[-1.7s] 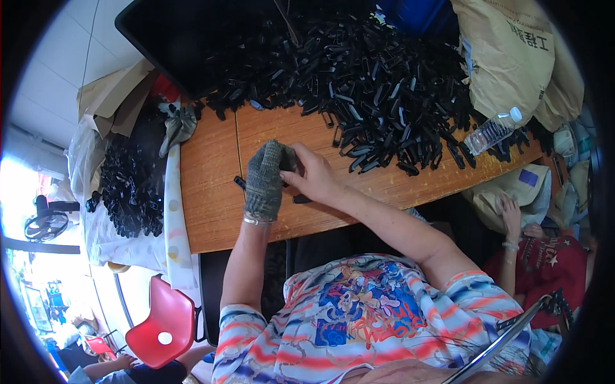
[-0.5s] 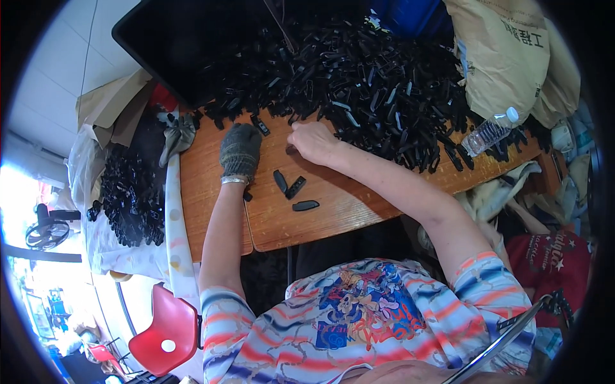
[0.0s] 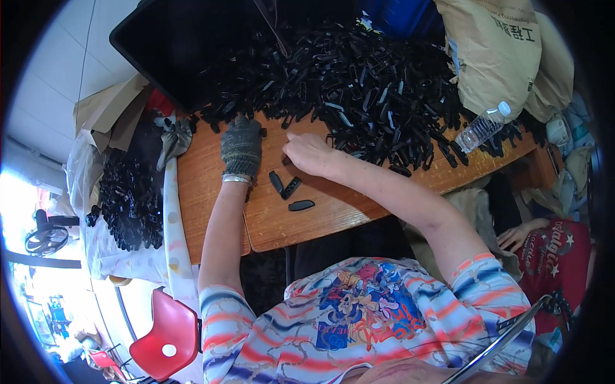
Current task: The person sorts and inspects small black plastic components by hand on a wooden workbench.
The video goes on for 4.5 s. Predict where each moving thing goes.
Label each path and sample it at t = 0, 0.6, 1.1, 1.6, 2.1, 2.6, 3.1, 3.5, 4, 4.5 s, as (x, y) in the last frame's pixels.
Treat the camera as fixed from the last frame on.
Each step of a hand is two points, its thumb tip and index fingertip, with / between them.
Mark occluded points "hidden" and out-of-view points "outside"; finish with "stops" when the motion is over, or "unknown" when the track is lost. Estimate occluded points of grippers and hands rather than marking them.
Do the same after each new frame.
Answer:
black plastic insert: (261, 132) (271, 145) (279, 144) (291, 151) (290, 168) (294, 168) (299, 179) (296, 176) (291, 174) (291, 174)
black plastic loop frame: (286, 158) (279, 136) (296, 135) (298, 152) (293, 169) (296, 169) (303, 179) hidden hidden hidden
left hand: (256, 134)/(254, 127) (282, 148)/(274, 137) (282, 150)/(282, 142) (289, 158)/(286, 143) (278, 160)/(291, 163) (282, 165)/(290, 165) (303, 178)/(303, 172) (278, 169)/(273, 162) (277, 179)/(269, 167) (277, 179)/(270, 170)
right hand: (294, 154)/(293, 154) (280, 145)/(284, 133) (297, 145)/(297, 137) (296, 161)/(298, 151) (287, 181)/(290, 158) (285, 181)/(282, 156) (293, 188)/(282, 159) (326, 208)/(325, 185) (424, 273)/(427, 261) (443, 325)/(446, 320)

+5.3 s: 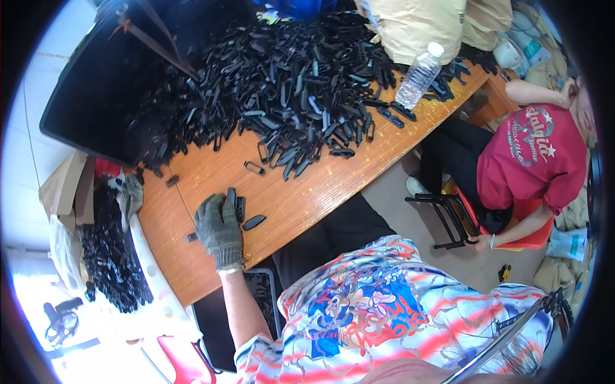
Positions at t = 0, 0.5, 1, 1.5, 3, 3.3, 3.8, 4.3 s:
black plastic insert: (172, 180) (172, 180) (172, 180) (175, 180) (231, 198) (235, 206) (238, 218) hidden
black plastic loop frame: (255, 168) (255, 168) (255, 166) (253, 181) (239, 197) (241, 205) (243, 219) hidden
left hand: (227, 205)/(221, 198) (230, 203)/(226, 197) (256, 203)/(240, 184) (175, 182)/(173, 178) (238, 206)/(227, 189) (232, 210)/(230, 197) (221, 214)/(235, 211) (210, 203)/(203, 203)
right hand: (461, 247)/(456, 238) (445, 248)/(438, 241) (271, 174)/(266, 163) (264, 180)/(256, 176) (242, 202)/(234, 191) (245, 212)/(236, 196) (242, 230)/(230, 206) (284, 161)/(275, 150)

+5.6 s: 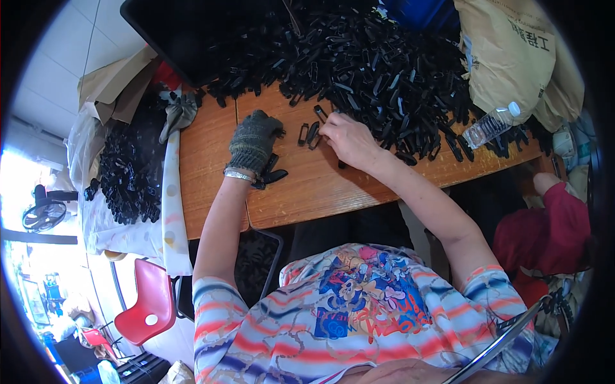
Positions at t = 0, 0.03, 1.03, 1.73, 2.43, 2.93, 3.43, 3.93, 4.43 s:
black plastic insert: (280, 133) (280, 133) (297, 128) (298, 134) (297, 143) (298, 168) hidden hidden hidden
black plastic loop frame: (313, 132) (313, 132) (307, 126) (306, 134) (303, 143) (302, 170) hidden hidden hidden
black plastic loop frame: hidden hidden hidden hidden hidden (322, 141) (321, 134) (320, 128) (312, 137)
left hand: (269, 134)/(276, 122) (269, 134)/(276, 123) (297, 139)/(293, 128) (297, 144)/(292, 127) (290, 148)/(289, 135) (294, 162)/(297, 160) (277, 169)/(274, 156) (284, 95)/(286, 87) (283, 122)/(280, 110)
right hand: (332, 139)/(325, 134) (329, 139)/(323, 135) (308, 132)/(308, 126) (307, 142)/(308, 127) (301, 150)/(299, 137) (292, 180)/(297, 158) (295, 153)/(289, 141) (312, 136)/(314, 131) (318, 144)/(320, 136)

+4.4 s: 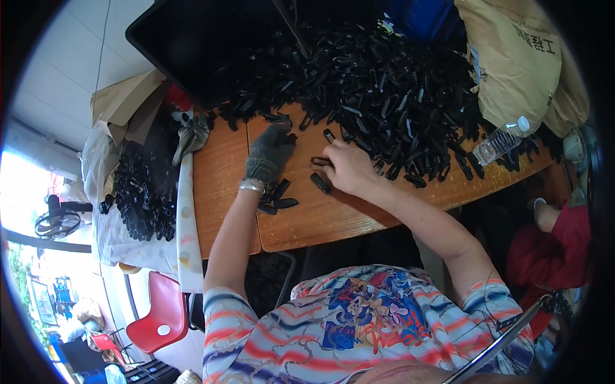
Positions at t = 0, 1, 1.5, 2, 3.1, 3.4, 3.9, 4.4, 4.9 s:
black plastic loop frame: (321, 161) (314, 167) (302, 182) hidden hidden hidden hidden hidden hidden
black plastic insert: (286, 134) (305, 166) (296, 180) stops
black plastic loop frame: hidden hidden hidden hidden (315, 149) (315, 149) (315, 150) (294, 137) (302, 153)
black plastic insert: hidden hidden hidden hidden hidden (275, 121) (266, 125) (286, 143) (287, 155)
left hand: (292, 146)/(289, 133) (309, 169)/(304, 151) (293, 174)/(300, 174) (281, 155)/(280, 153) (279, 126)/(279, 110) (275, 126)/(272, 115) (261, 130)/(257, 124) (290, 156)/(283, 142) (292, 164)/(290, 153)
right hand: (327, 167)/(329, 159) (313, 176)/(314, 161) (292, 192)/(288, 168) (294, 127)/(294, 121) (336, 138)/(333, 132) (342, 145)/(338, 138) (328, 149)/(334, 142) (301, 143)/(296, 127) (304, 163)/(305, 152)

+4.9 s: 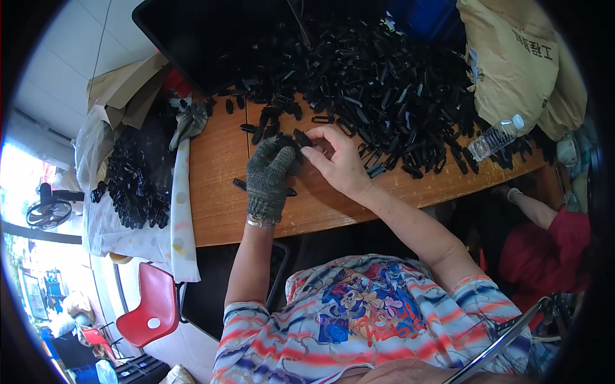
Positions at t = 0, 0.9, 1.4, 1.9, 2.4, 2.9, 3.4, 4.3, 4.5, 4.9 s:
black plastic loop frame: (303, 140) (305, 164) (294, 178) hidden hidden hidden hidden hidden hidden hidden
black plastic insert: (286, 142) (300, 163) (290, 176) hidden hidden hidden hidden hidden hidden hidden
black plastic loop frame: hidden hidden hidden (318, 145) (327, 136) (337, 135) (324, 129) (321, 138) (319, 143) (315, 150)
left hand: (291, 151)/(289, 140) (294, 163)/(297, 155) (289, 170)/(289, 171) (278, 160)/(270, 153) (294, 174)/(286, 166) (303, 135)/(293, 129) (305, 134)/(303, 126) (310, 153)/(311, 141) (305, 151)/(303, 139) (304, 155)/(300, 139)
right hand: (304, 150)/(305, 139) (301, 173)/(305, 154) (285, 188)/(289, 169) (323, 150)/(328, 146) (330, 142)/(330, 133) (336, 138)/(338, 128) (323, 138)/(324, 127) (319, 148)/(324, 137) (318, 152)/(321, 141) (312, 159)/(314, 147)

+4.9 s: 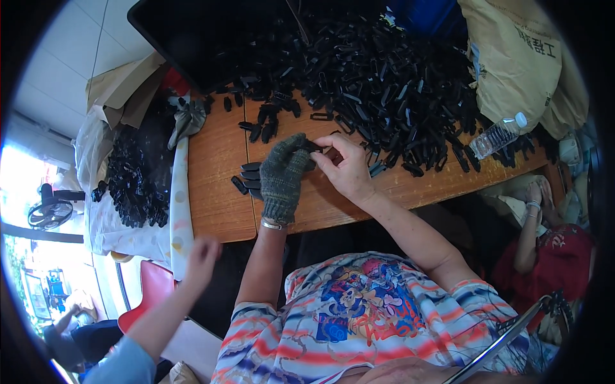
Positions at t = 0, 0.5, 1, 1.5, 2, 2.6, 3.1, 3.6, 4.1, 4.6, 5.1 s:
black plastic insert: (308, 146) (311, 162) (302, 169) hidden hidden hidden hidden hidden hidden hidden hidden
black plastic loop frame: (316, 147) (315, 164) (306, 171) hidden hidden hidden hidden hidden hidden hidden hidden
black plastic insert: hidden hidden hidden (259, 132) (259, 130) (287, 134) (291, 145) (293, 166) hidden hidden hidden
black plastic loop frame: hidden (333, 139) (333, 139) (328, 144) (314, 140) (296, 133) (299, 146) (297, 168) hidden hidden hidden
black plastic loop frame: hidden hidden hidden hidden hidden hidden hidden (344, 153) (340, 150) (337, 148) (331, 148)
left hand: (305, 152)/(302, 136) (248, 136)/(247, 123) (323, 124)/(325, 110) (271, 170)/(263, 164) (262, 130)/(253, 130) (285, 143)/(284, 132) (288, 151)/(284, 136) (285, 160)/(294, 159) (273, 166)/(268, 165) (276, 127)/(268, 122) (267, 138)/(259, 134)
right hand: (314, 156)/(316, 144) (305, 178)/(310, 157) (296, 183)/(298, 165) (328, 144)/(333, 141) (323, 143)/(315, 140) (298, 142)/(299, 132) (298, 154)/(299, 144) (290, 179)/(288, 156) (323, 159)/(324, 148) (342, 152)/(343, 143) (334, 152)/(338, 146)

